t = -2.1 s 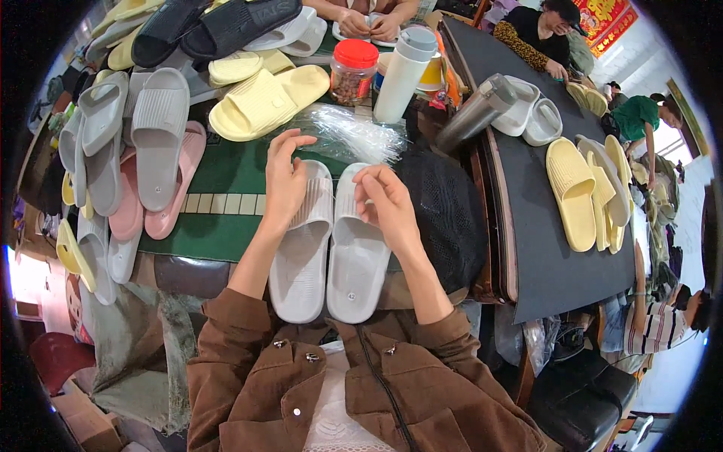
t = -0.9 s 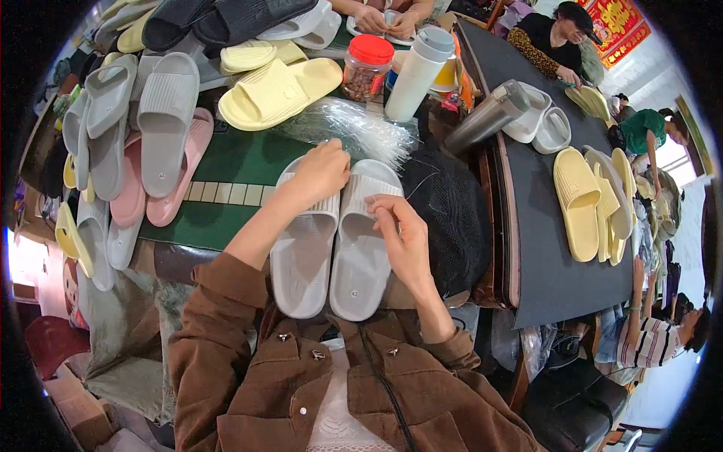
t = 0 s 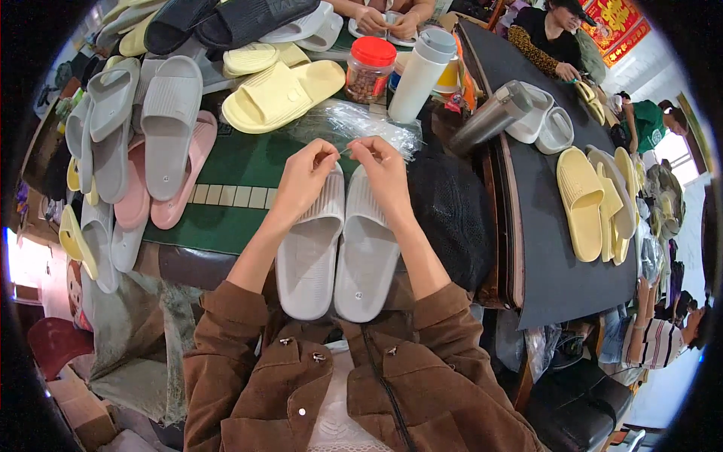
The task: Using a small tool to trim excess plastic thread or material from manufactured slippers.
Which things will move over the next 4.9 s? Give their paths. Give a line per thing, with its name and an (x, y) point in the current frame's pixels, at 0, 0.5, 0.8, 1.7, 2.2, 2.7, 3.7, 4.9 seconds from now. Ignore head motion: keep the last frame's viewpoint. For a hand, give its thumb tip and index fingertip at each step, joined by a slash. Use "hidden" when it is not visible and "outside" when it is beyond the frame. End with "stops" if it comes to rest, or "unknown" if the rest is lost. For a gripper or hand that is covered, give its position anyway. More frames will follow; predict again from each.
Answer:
thin metal needle tool: (357, 149) (362, 151) (365, 162) (366, 165) (365, 156) (365, 162) (364, 165) (360, 161)
clear plastic thread: (340, 153) (343, 157) (344, 159) (343, 158) (343, 156) (343, 158) (342, 158) (328, 141)

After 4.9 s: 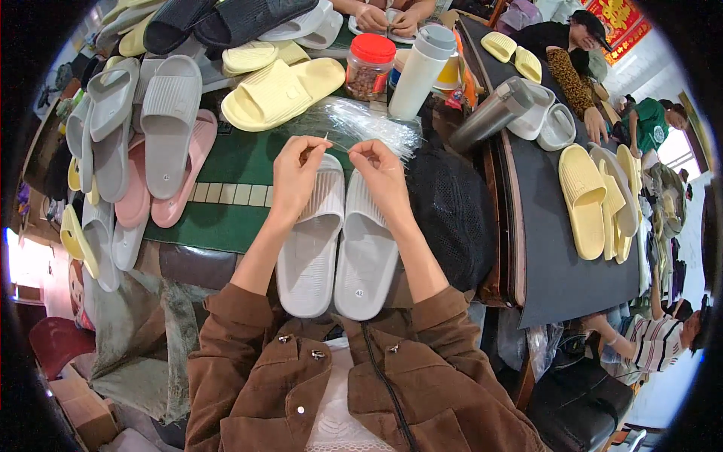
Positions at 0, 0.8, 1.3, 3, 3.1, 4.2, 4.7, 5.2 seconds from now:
thin metal needle tool: (361, 158) (364, 163) (363, 164) (368, 155) (368, 155) (373, 151) (383, 146) (354, 159)
clear plastic thread: (329, 138) (336, 146) (340, 157) (338, 151) (337, 151) (329, 141) (341, 152) (338, 153)
left hand: (324, 148)/(325, 144) (327, 151)/(329, 145) (336, 160)/(334, 158) (331, 156)/(330, 153) (328, 154)/(328, 152) (315, 150)/(320, 140) (330, 158)/(333, 152) (332, 157)/(330, 151)
right hand: (353, 154)/(352, 153) (352, 158)/(352, 156) (349, 158)/(349, 157) (355, 150)/(356, 151) (355, 150)/(357, 151) (368, 145)/(362, 146) (375, 142)/(373, 139) (351, 159)/(350, 155)

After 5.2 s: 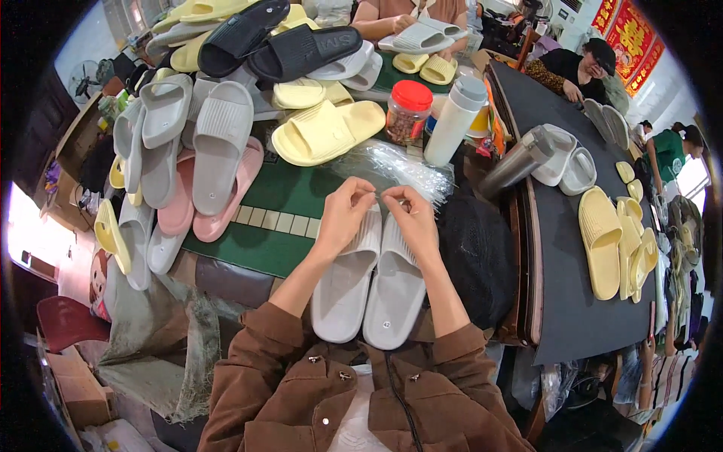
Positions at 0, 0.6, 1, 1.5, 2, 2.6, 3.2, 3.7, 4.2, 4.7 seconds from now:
right hand: (388, 200)/(387, 196) (379, 204)/(383, 202) (379, 206)/(382, 203) (375, 208)/(378, 203) (380, 197)/(380, 194) (379, 195)/(381, 195) (391, 189)/(392, 193) (389, 192)/(389, 192) (397, 190)/(398, 186) (396, 190)/(396, 190)

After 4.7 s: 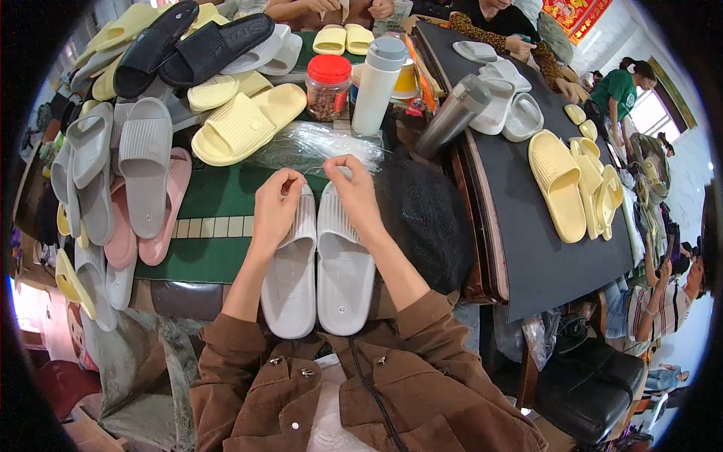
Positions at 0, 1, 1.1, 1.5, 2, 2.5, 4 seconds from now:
left hand: (298, 182)/(299, 180) (300, 182)/(301, 181) (299, 180)/(301, 179) (295, 178)/(296, 179) (292, 176)/(292, 177) (290, 175)/(290, 179) (326, 279)/(326, 241)

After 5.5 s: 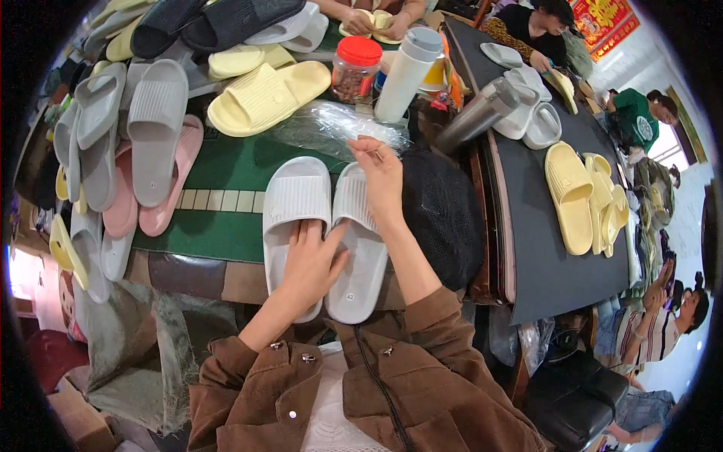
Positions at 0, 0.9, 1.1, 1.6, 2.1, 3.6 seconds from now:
thin metal needle tool: (352, 142) (348, 156) (361, 167) (415, 191) (448, 216) (561, 298)
left hand: (343, 255)/(343, 222) (341, 255)/(341, 222) (341, 257)/(341, 223) (341, 255)/(341, 224) (330, 277)/(343, 237) (342, 237)/(356, 209)
right hand: (356, 152)/(354, 144) (364, 156)/(349, 146) (376, 163)/(361, 156) (398, 199)/(388, 180) (420, 211)/(408, 192) (542, 280)/(548, 252)

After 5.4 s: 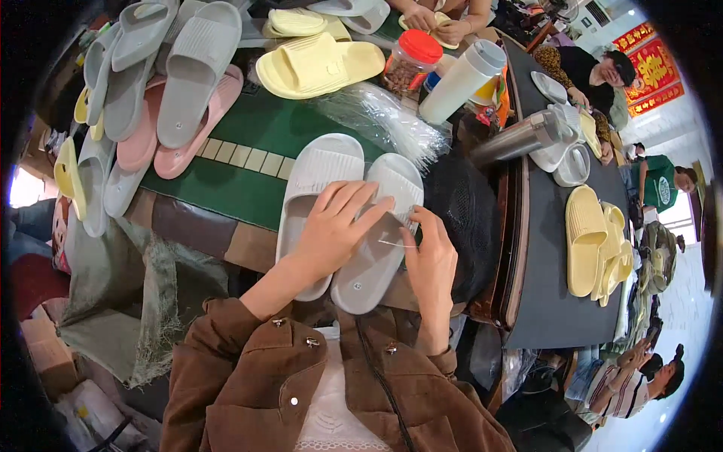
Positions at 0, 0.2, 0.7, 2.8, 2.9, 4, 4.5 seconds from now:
light gray slipper: (378, 235) (378, 235) (378, 235) (378, 235) (378, 235) (378, 235) (389, 213)
thin metal needle tool: (395, 244) (396, 240) (385, 242) (559, 233) (537, 235) (331, 233) (327, 219)
left hand: (363, 226)/(389, 199) (361, 224)/(388, 199) (362, 226)/(385, 202) (356, 234)/(373, 226) (353, 228)/(371, 218) (310, 177)/(320, 157) (263, 154)/(284, 142)
right hand: (408, 232)/(418, 216) (407, 230)/(418, 214) (403, 231)/(415, 213) (512, 257)/(506, 237) (528, 259)/(522, 246) (343, 250)/(346, 217) (333, 237)/(350, 217)

